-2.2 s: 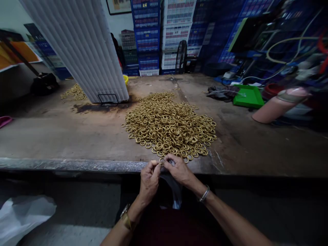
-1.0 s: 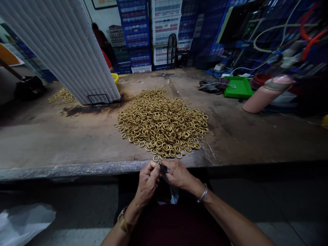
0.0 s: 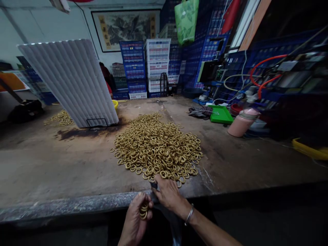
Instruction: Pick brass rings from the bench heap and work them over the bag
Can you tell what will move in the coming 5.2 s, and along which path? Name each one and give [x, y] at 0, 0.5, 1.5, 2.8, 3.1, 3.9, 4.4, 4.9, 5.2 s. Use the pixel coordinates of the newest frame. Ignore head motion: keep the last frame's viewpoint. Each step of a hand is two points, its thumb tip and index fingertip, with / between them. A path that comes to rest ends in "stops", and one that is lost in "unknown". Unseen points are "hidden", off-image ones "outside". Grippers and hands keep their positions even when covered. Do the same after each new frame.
small black trimming tool: [154, 185] [166, 186] [161, 196] [158, 168] [161, 175] [164, 185] [166, 185] [159, 193] [165, 176]
handful of brass rings: [143, 211] hidden hidden [146, 208] [147, 203] hidden hidden hidden [146, 211]
brass ring: hidden hidden hidden hidden [159, 185] [154, 187] [154, 188] [153, 190] [151, 190]
left hand: [145, 193]/[147, 198] [151, 188]/[152, 188] [154, 193]/[155, 200] [146, 191]/[151, 195] [149, 185]/[150, 185] [155, 188]/[157, 194] [151, 189]/[153, 195] [154, 192]/[154, 198] [148, 192]/[150, 198]
right hand: [156, 189]/[155, 184] [157, 189]/[160, 189] [160, 196]/[159, 200] [160, 171]/[159, 168] [159, 176]/[157, 173] [155, 184]/[158, 189] [158, 184]/[158, 190] [161, 196]/[158, 199] [166, 179]/[162, 178]

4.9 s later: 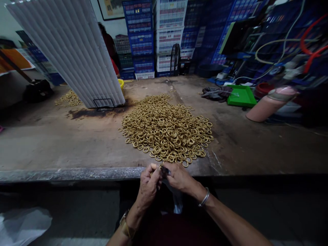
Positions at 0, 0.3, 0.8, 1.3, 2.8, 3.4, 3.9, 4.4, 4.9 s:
small black trimming tool: [166, 170] [171, 156] [165, 146] [171, 155] [165, 166] [160, 151] [154, 149] [166, 146] [176, 150]
handful of brass rings: hidden [154, 184] [151, 177] hidden hidden [148, 179] [145, 178] [153, 173] hidden
brass ring: hidden hidden hidden [160, 160] [159, 164] [152, 168] hidden hidden hidden
left hand: [161, 169]/[161, 174] [156, 168]/[157, 174] [151, 164]/[154, 167] [160, 162]/[160, 160] [161, 164]/[162, 170] [149, 165]/[152, 169] [146, 164]/[149, 168] [156, 156]/[156, 159] [165, 151]/[166, 153]
right hand: [167, 172]/[164, 175] [172, 159]/[169, 157] [169, 149]/[166, 146] [162, 158]/[164, 160] [167, 169]/[164, 170] [162, 155]/[159, 151] [157, 152]/[158, 149] [167, 148]/[165, 146] [168, 151]/[167, 153]

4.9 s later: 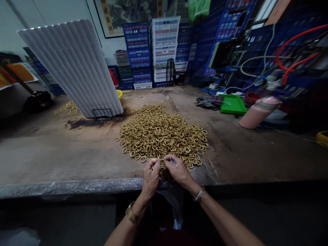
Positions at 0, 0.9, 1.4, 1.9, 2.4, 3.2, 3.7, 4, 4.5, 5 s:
small black trimming tool: [172, 159] [172, 169] [165, 178] [164, 178] [166, 171] [153, 168] [168, 173] [169, 172] [174, 186] [173, 194]
handful of brass rings: hidden hidden hidden hidden [154, 203] [139, 192] hidden hidden hidden hidden
brass ring: [161, 161] [161, 173] [160, 176] [159, 177] [158, 190] hidden hidden hidden hidden hidden
brass ring: hidden hidden hidden hidden hidden hidden [157, 175] [160, 178] [163, 193] [162, 198]
left hand: [161, 161]/[162, 163] [160, 173]/[160, 179] [159, 176]/[159, 181] [159, 177]/[159, 183] [157, 189]/[160, 197] [144, 178]/[143, 181] [157, 175]/[158, 175] [159, 178]/[160, 180] [162, 193]/[163, 200] [159, 199]/[159, 206]
right hand: [164, 160]/[163, 162] [164, 168]/[164, 173] [165, 181]/[163, 183] [166, 181]/[163, 182] [167, 173]/[164, 171] [158, 171]/[153, 169] [158, 174]/[161, 178] [161, 175]/[162, 179] [164, 189]/[166, 193] [166, 194]/[164, 198]

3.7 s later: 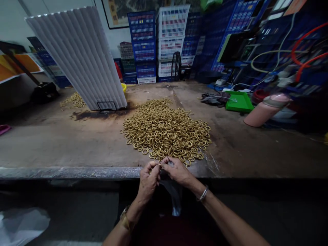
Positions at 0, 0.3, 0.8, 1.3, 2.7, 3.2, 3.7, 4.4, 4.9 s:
small black trimming tool: [171, 163] [172, 163] [175, 176] [174, 183] [175, 170] [175, 168] [178, 171] [174, 174] [170, 174]
brass ring: [160, 165] [163, 167] [165, 181] [164, 186] hidden hidden hidden hidden hidden
brass ring: hidden hidden hidden hidden hidden [172, 172] [169, 171] [168, 173] [170, 179]
left hand: [160, 165]/[161, 165] [162, 168]/[163, 169] [165, 181]/[165, 188] [161, 186]/[161, 192] unknown
right hand: [161, 164]/[163, 167] [164, 165]/[165, 169] [166, 178]/[167, 182] [167, 183]/[166, 187] [175, 172]/[178, 169] [175, 171]/[176, 167] [171, 169]/[173, 173] [171, 173]/[170, 177] [173, 180]/[170, 178]

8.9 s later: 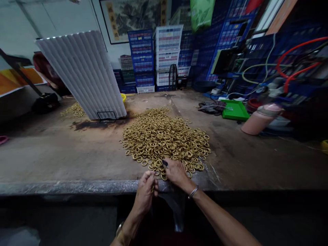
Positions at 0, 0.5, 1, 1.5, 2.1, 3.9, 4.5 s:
small black trimming tool: [165, 163] [175, 170] [177, 175] [175, 176] [175, 178] [173, 147] [182, 172]
brass ring: hidden [165, 175] [167, 180] [166, 181] [165, 184] hidden hidden
left hand: [155, 174]/[156, 174] [165, 174]/[165, 171] [165, 179]/[165, 181] [165, 182]/[165, 187] [164, 184]/[165, 191] unknown
right hand: [166, 166]/[165, 166] [168, 177]/[170, 178] [168, 176]/[171, 182] [167, 179]/[171, 183] [166, 179]/[168, 185] [173, 148]/[173, 149] [171, 173]/[172, 178]

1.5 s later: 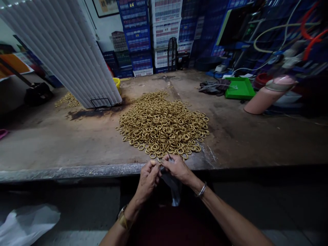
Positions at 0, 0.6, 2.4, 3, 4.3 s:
small black trimming tool: [170, 159] [170, 160] [169, 130] [177, 154] [169, 163]
right hand: [162, 161]/[166, 165] [161, 161]/[163, 167] [169, 131]/[169, 133] [166, 156]/[167, 160] [167, 165]/[166, 167]

